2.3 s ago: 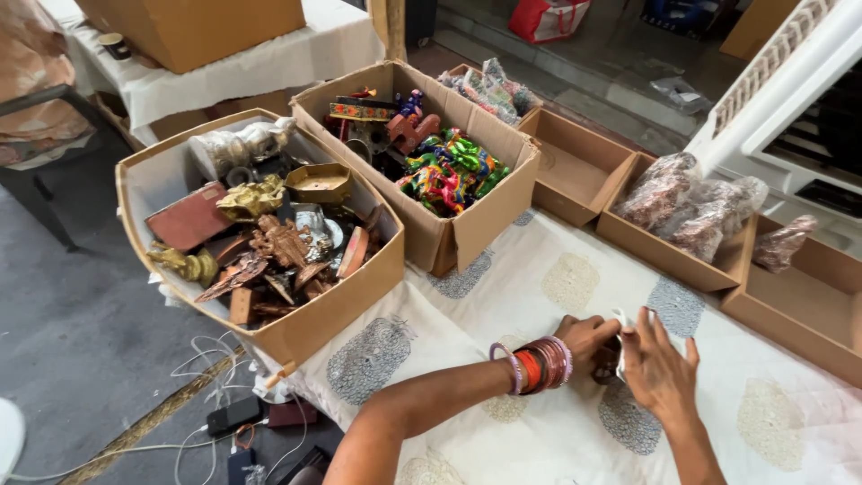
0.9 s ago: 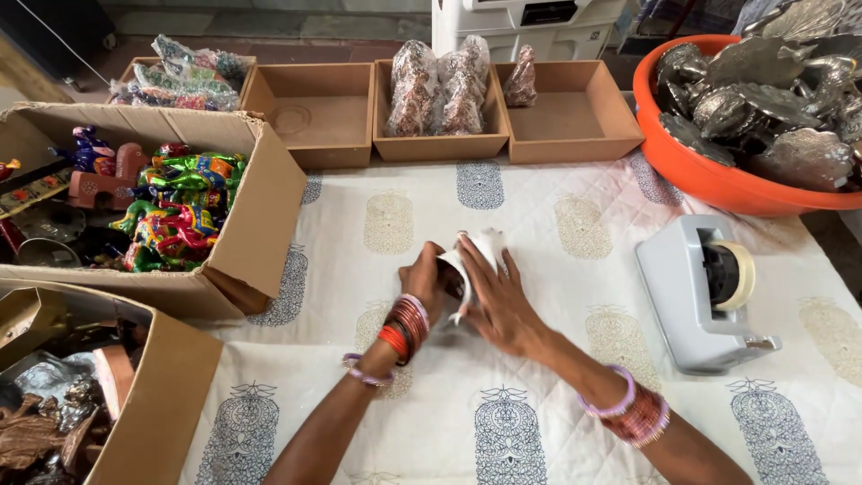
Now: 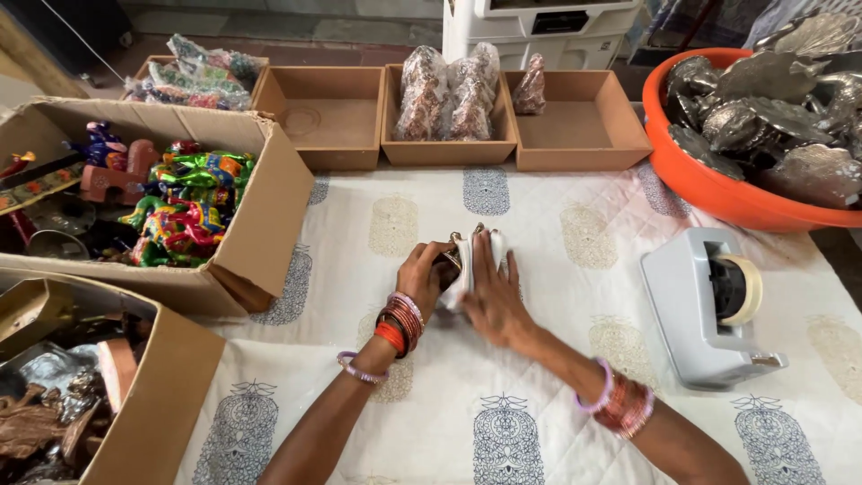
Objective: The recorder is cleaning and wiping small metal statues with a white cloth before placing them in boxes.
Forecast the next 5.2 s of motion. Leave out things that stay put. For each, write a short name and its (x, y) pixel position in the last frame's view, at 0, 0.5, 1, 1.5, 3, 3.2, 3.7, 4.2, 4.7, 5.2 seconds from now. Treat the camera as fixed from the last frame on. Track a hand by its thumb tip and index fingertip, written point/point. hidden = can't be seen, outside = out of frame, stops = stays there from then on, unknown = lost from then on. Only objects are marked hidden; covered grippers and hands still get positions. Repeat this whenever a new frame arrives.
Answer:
small bronze-colored metal statue: (455, 263) (444, 272) (455, 259) (438, 273) (463, 266) (453, 264) (429, 261) (459, 258) (457, 276) (466, 277)
white cloth: (475, 264) (465, 281) (462, 295) (468, 269) (452, 269) (435, 257) (450, 253) (465, 282) (483, 266) (480, 235)
left hand: (433, 266)/(447, 243) (441, 275)/(450, 259) (420, 269)/(444, 234) (424, 270)/(444, 224) (429, 264)/(436, 224) (432, 266)/(430, 230) (435, 263)/(431, 227) (428, 260)/(443, 223) (429, 263)/(448, 243) (439, 262)/(454, 251)
right hand: (458, 297)/(479, 239) (443, 335)/(467, 266) (452, 344)/(468, 280) (445, 311)/(467, 247) (426, 316)/(453, 250) (431, 241)/(449, 236) (446, 280)/(447, 230) (464, 317)/(462, 270) (477, 292)/(479, 247) (487, 240)/(486, 214)

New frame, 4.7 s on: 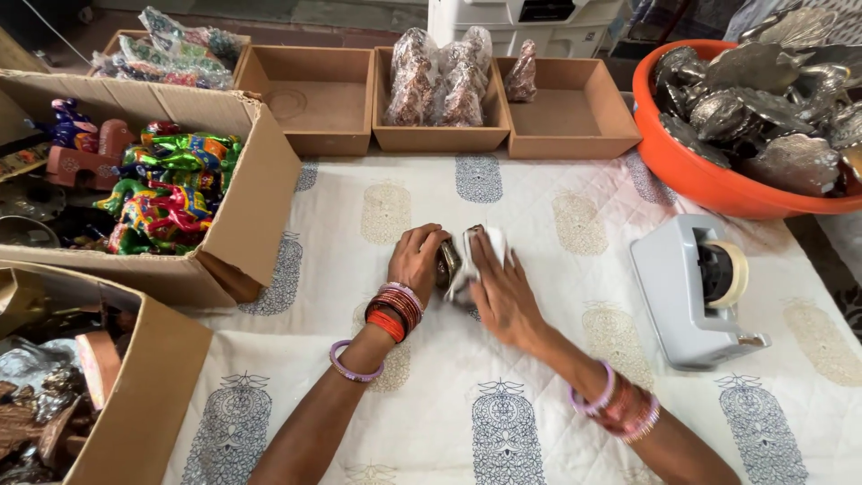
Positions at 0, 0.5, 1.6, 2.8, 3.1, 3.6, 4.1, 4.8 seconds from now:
small bronze-colored metal statue: (454, 267) (464, 267) (455, 267) (464, 258) (434, 253) (464, 254) (454, 262) (453, 259)
white cloth: (481, 256) (477, 225) (470, 273) (472, 273) (454, 247) (481, 271) (474, 258) (472, 262)
left hand: (425, 254)/(445, 233) (435, 252)/(451, 241) (434, 251)/(445, 244) (433, 254)/(440, 244) (439, 273)/(430, 229) (438, 248)/(442, 248) (445, 271)/(449, 228) (446, 263)/(454, 235)
right hand: (475, 282)/(477, 237) (484, 230)/(483, 203) (477, 297)/(468, 249) (477, 308)/(466, 265) (464, 257)/(449, 219) (494, 280)/(488, 240) (480, 272)/(474, 234) (484, 263)/(473, 236)

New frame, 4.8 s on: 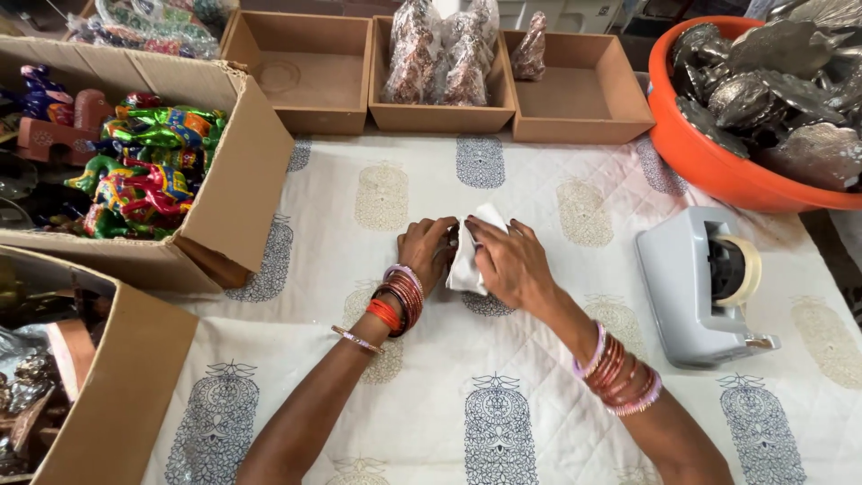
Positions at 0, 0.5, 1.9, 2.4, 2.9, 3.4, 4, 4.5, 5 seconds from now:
small bronze-colored metal statue: (453, 245) (454, 262) (466, 264) (475, 268) (482, 270) (484, 275) (482, 276) (492, 271) (475, 277)
white cloth: (473, 249) (479, 262) (494, 264) (504, 250) (515, 251) (520, 253) (518, 234) (526, 254) (518, 245)
left hand: (445, 249)/(454, 220) (447, 240)/(455, 228) (443, 241)/(443, 234) (443, 251)/(451, 240) (442, 254)/(454, 245) (443, 262)/(458, 248) (440, 264)/(453, 247) (466, 272)/(490, 258) (455, 263)/(460, 253)
right hand: (484, 250)/(474, 222) (483, 279)/(480, 245) (489, 299)/(487, 262) (524, 246)/(517, 260) (523, 251)/(521, 233) (522, 262)/(519, 244) (510, 263)/(507, 238) (519, 261)/(511, 234) (492, 282)/(494, 247)

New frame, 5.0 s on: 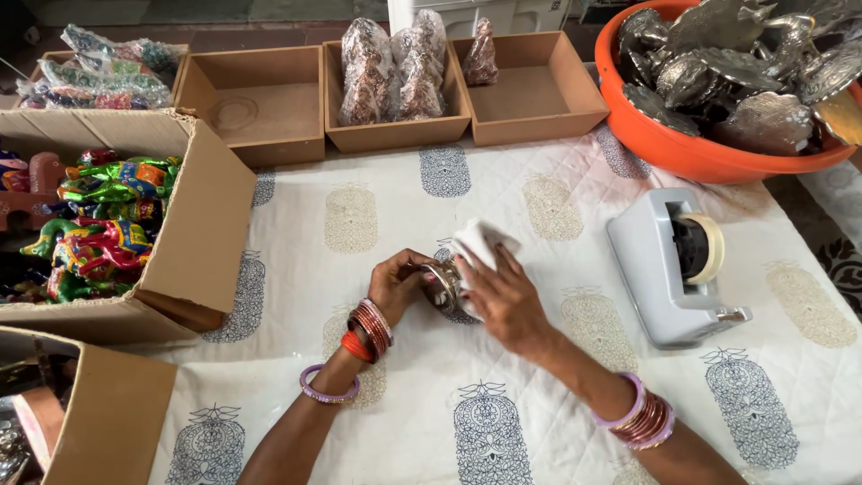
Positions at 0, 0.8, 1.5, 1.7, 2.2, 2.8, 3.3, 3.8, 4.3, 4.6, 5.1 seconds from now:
small bronze-colored metal statue: (448, 287) (462, 290) (452, 293) (448, 286) (438, 284) (445, 270) (434, 271) (428, 265) (429, 260) (429, 270) (423, 278)
white cloth: (482, 252) (473, 237) (448, 247) (453, 259) (441, 243) (481, 228) (455, 218) (457, 234) (449, 254) (431, 226) (428, 249)
left hand: (427, 276)/(431, 265) (433, 289)/(443, 274) (432, 280)/(431, 272) (436, 277)/(431, 270) (430, 276)/(423, 268) (435, 278)/(427, 263) (415, 270)/(426, 242) (408, 270)/(420, 242) (412, 269)/(417, 243) (418, 263)/(410, 240) (413, 276)/(418, 260)
right hand: (461, 292)/(459, 257) (473, 248)/(475, 226) (449, 283)/(432, 251) (459, 320)/(444, 256) (433, 293)/(428, 248) (463, 274)/(482, 215) (443, 255)/(456, 205) (445, 279)/(449, 220) (451, 306)/(449, 246) (428, 243)/(407, 227) (416, 287)/(421, 239)

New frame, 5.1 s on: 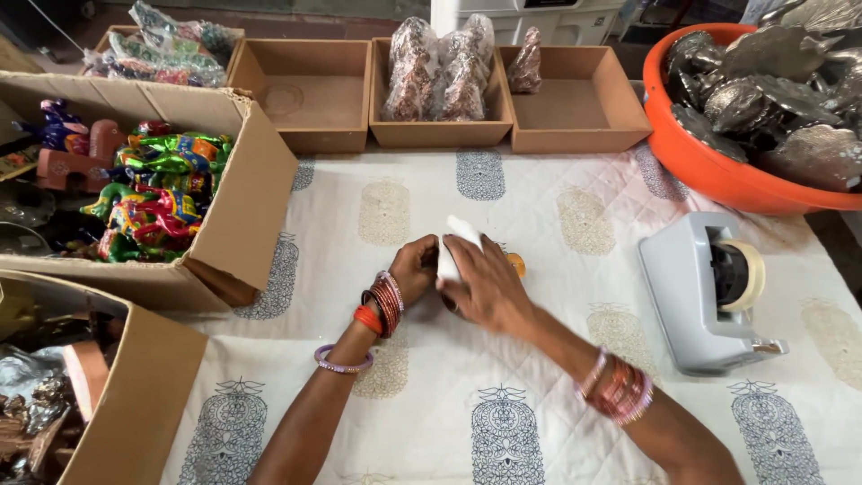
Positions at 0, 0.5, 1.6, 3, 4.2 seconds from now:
small bronze-colored metal statue: (447, 276) (462, 271) (468, 265) (472, 264) (468, 252)
white cloth: (457, 247) (480, 270) (488, 275) (500, 267) (487, 252)
left hand: (437, 273)/(443, 257) (451, 269)/(443, 243) (451, 270)/(448, 215) (459, 267)/(472, 235) (464, 261)/(468, 212)
right hand: (441, 282)/(450, 236) (451, 346)/(471, 275) (461, 354)/(475, 282) (476, 313)/(501, 254) (457, 317)/(482, 247)

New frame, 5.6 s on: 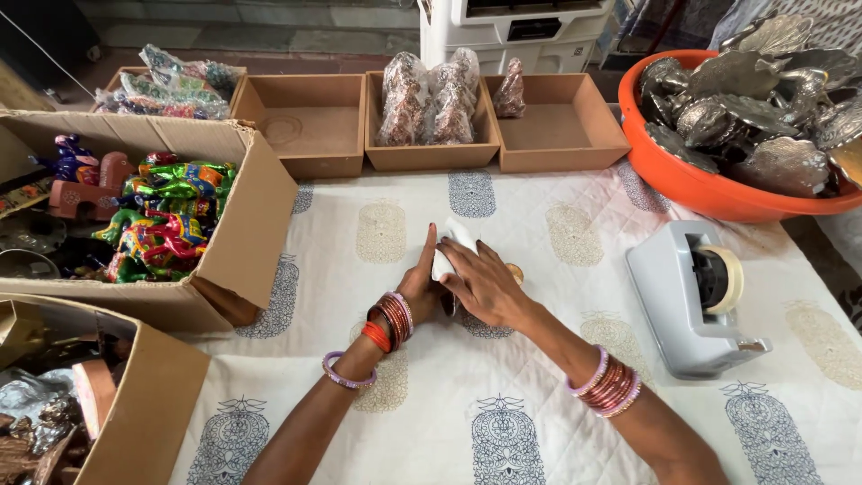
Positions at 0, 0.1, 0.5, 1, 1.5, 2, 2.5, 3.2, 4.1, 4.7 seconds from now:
small bronze-colored metal statue: (453, 299) (452, 301) (483, 278) (458, 293) (451, 279) (449, 287) (450, 291) (452, 292) (449, 282) (455, 286)
white cloth: (453, 248) (457, 250) (480, 316) (477, 291) (479, 280) (460, 260) (465, 265) (465, 265) (472, 266) (490, 260)
left hand: (445, 294)/(428, 223) (444, 290)/(429, 220) (463, 293)/(488, 275) (448, 283)/(449, 276) (448, 278)/(437, 263) (449, 280)/(437, 264) (448, 282)/(442, 265) (450, 283)/(441, 269) (451, 279)/(443, 254) (449, 278)/(446, 262)
right hand: (444, 279)/(444, 242) (446, 291)/(449, 244) (476, 349)/(471, 326) (470, 337)/(475, 292) (453, 367)/(471, 286) (447, 340)/(454, 256) (450, 343)/(461, 257) (446, 341)/(460, 259) (449, 346)/(470, 267) (452, 327)/(490, 255)

